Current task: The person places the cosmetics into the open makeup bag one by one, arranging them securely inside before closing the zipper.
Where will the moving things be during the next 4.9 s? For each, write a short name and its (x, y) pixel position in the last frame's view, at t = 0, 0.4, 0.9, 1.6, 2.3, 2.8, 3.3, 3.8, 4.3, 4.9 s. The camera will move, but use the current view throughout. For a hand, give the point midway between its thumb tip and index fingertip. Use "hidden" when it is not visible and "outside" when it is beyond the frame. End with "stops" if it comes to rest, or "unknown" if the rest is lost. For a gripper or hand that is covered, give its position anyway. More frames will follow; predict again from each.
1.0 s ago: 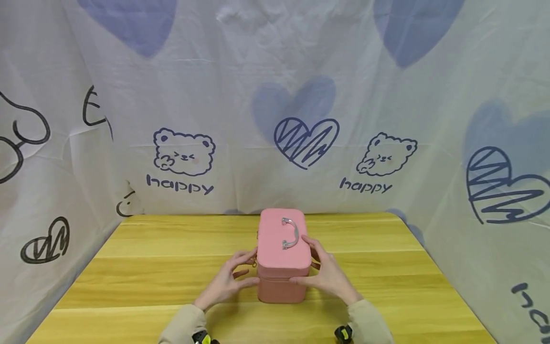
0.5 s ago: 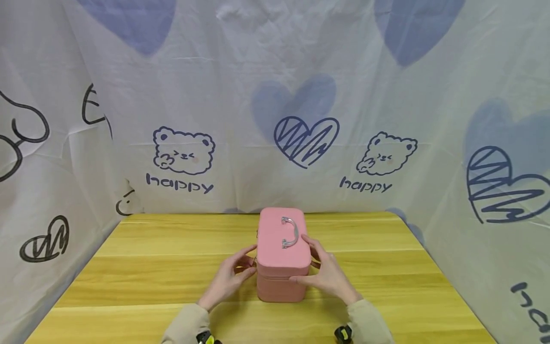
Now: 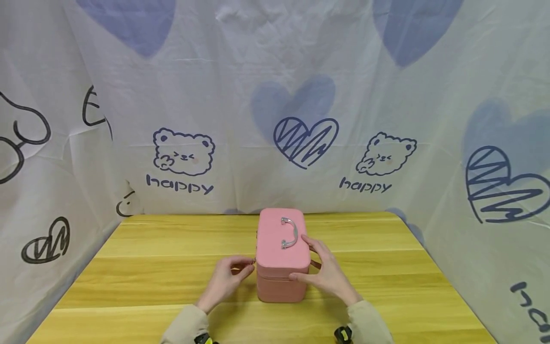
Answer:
left hand: (255, 258) (253, 261) (253, 264) (253, 275) (259, 279) (266, 278) (275, 274) (278, 274) (272, 269) (261, 254)

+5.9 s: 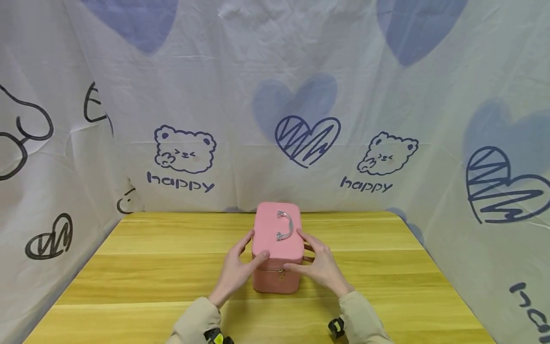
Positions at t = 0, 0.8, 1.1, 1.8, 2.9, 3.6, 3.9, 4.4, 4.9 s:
right hand: (288, 242) (296, 265) (285, 275) (281, 274) (283, 272) (285, 274) (282, 274) (285, 273) (294, 271)

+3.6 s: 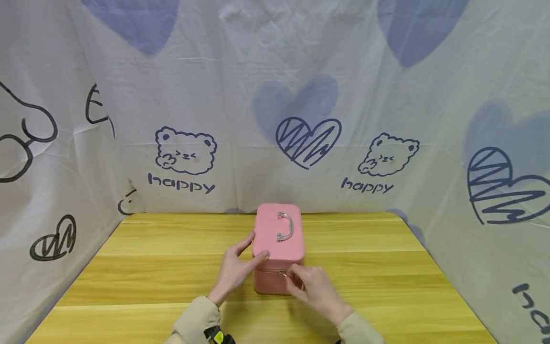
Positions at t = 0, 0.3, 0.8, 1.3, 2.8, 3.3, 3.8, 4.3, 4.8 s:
right hand: (286, 275) (283, 275) (286, 274) (295, 272) (280, 267) (273, 269) (272, 268) (276, 267) (300, 258)

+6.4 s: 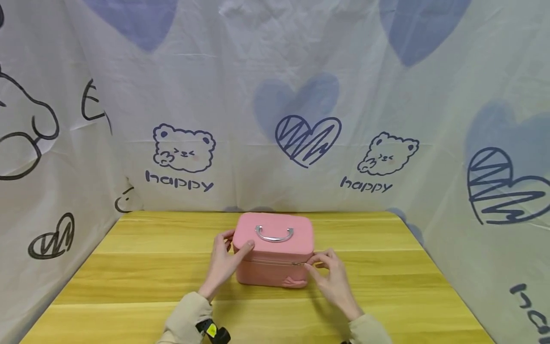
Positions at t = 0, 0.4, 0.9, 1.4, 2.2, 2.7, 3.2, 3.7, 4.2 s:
right hand: (302, 261) (292, 266) (295, 268) (303, 265) (302, 261) (288, 268) (280, 271) (278, 274) (285, 270)

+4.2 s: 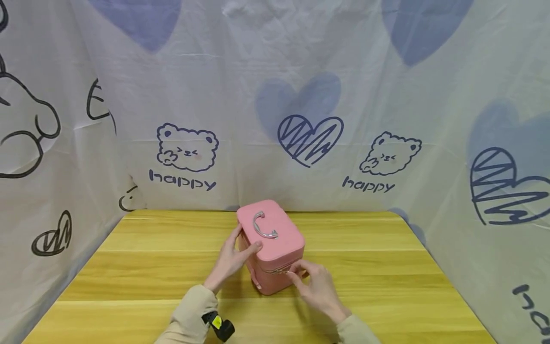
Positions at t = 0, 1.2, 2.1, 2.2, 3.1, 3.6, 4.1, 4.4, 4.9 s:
right hand: (287, 269) (303, 261) (292, 271) (292, 272) (297, 271) (301, 266) (305, 256) (305, 257) (306, 248)

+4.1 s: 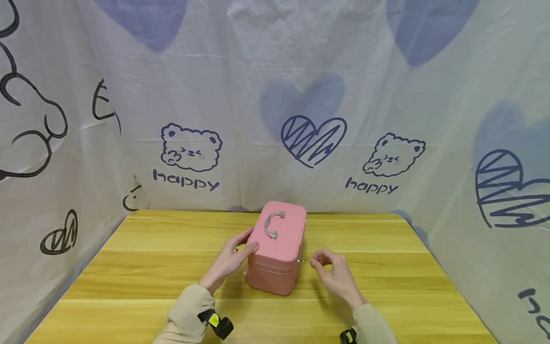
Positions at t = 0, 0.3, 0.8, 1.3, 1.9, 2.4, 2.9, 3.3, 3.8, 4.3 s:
left hand: (256, 231) (256, 232) (256, 232) (256, 232) (258, 233) (257, 236) (256, 238) (249, 230) (249, 220) (247, 220)
right hand: (307, 257) (307, 258) (308, 249) (294, 246) (292, 244) (294, 241) (300, 238) (301, 237) (304, 235) (304, 246)

